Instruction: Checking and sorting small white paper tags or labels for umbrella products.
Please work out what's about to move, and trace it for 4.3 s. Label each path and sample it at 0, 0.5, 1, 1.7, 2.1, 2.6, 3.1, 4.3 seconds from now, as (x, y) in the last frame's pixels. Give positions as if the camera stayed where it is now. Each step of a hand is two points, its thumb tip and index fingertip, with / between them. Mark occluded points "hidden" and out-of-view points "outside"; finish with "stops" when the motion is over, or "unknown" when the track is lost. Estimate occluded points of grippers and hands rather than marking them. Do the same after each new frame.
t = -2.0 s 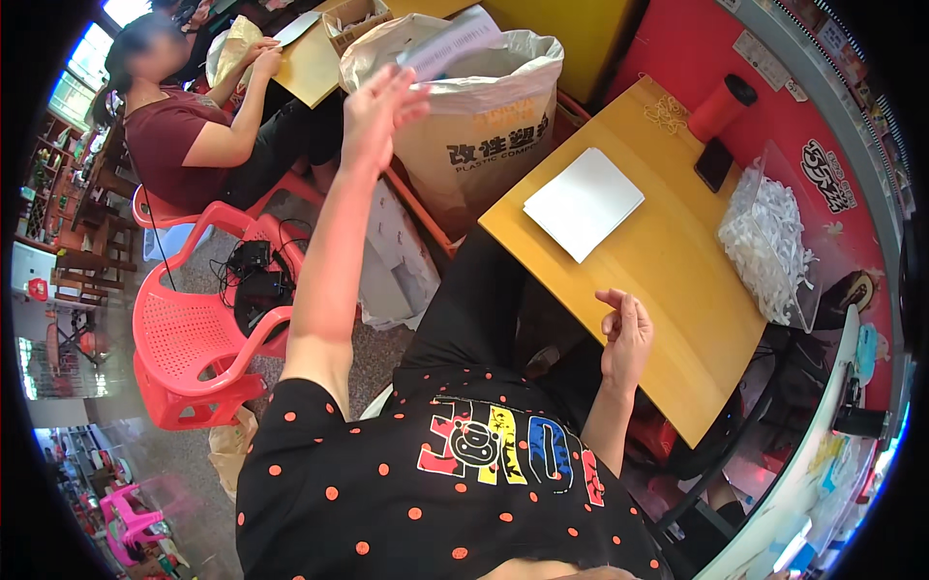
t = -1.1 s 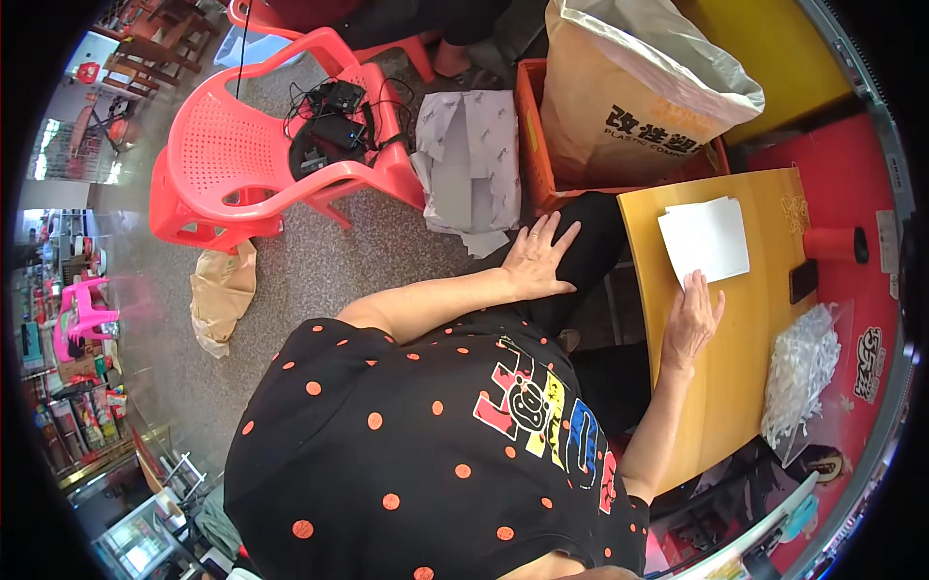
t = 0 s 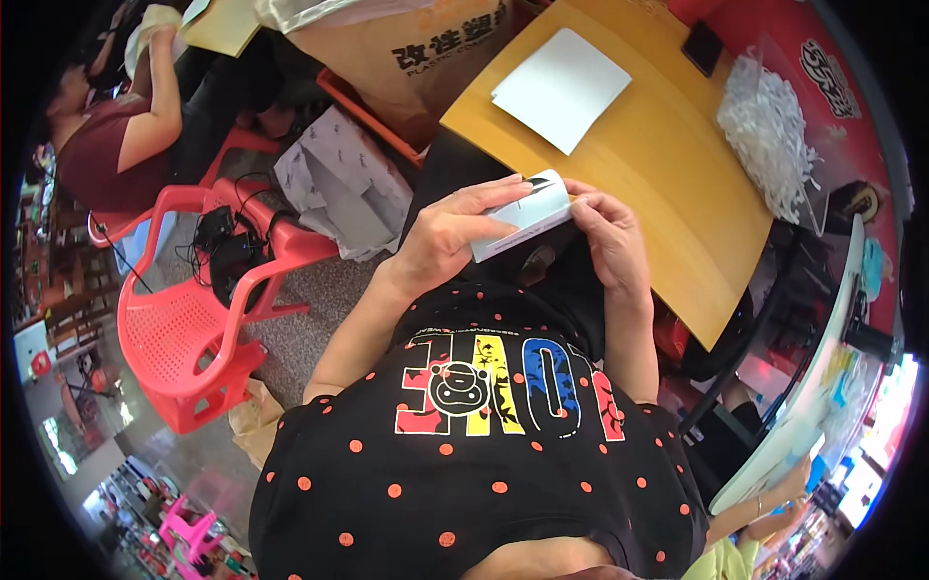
white umbrella label sheet: (523, 213) (536, 197) (537, 192) (522, 194) (524, 196) (522, 196) (512, 197) (479, 189)
left hand: (490, 237)/(515, 231) (470, 215)/(483, 204) (496, 215)/(509, 203) (488, 204)/(499, 210) (485, 197)/(506, 195) (504, 209)/(514, 200) (494, 201)/(506, 199) (481, 210)/(480, 205)
right hand: (575, 204)/(571, 208) (587, 200)/(587, 195) (580, 196)/(588, 198) (565, 200)/(564, 194) (566, 202)/(565, 197) (565, 201)/(566, 200) (556, 201)/(557, 202) (528, 212)/(529, 210)

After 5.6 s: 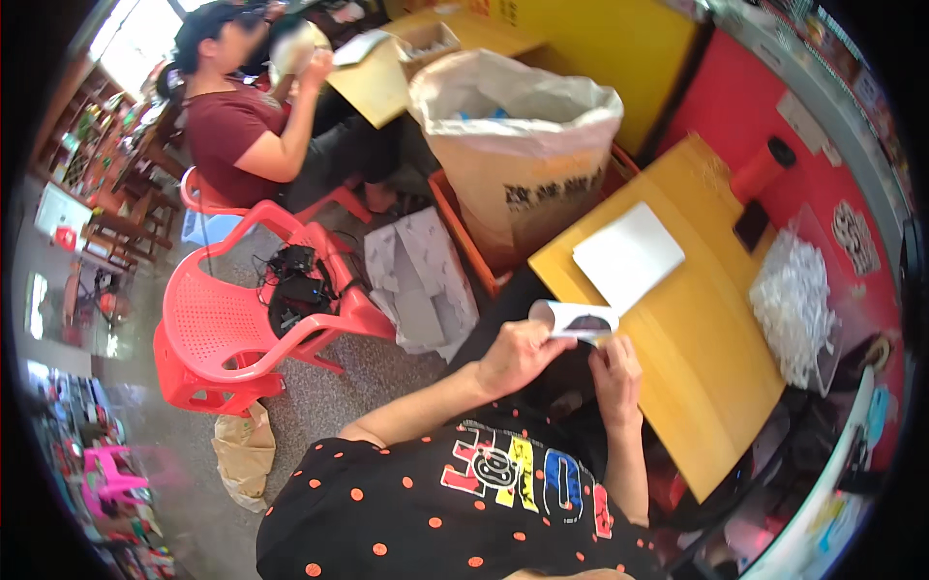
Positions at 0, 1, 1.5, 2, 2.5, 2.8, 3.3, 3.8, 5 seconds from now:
white umbrella label sheet: (575, 319) (578, 333) (577, 338) (575, 330) (581, 334) (580, 336) (579, 338) (580, 344) (577, 346)
left hand: (569, 346)/(559, 333) (566, 350)/(572, 336) (566, 356)/(572, 340) (563, 348)/(571, 333) (568, 351)/(576, 336) (568, 352)/(574, 339) (567, 355)/(575, 340) (564, 361)/(572, 345) (561, 365)/(567, 350)
right hand: (597, 355)/(602, 354) (613, 363)/(611, 360) (607, 365)/(605, 370) (608, 368)/(614, 360) (610, 365)/(616, 367) (611, 365)/(616, 365) (616, 361)/(612, 357) (609, 366)/(605, 372) (609, 372)/(605, 380)

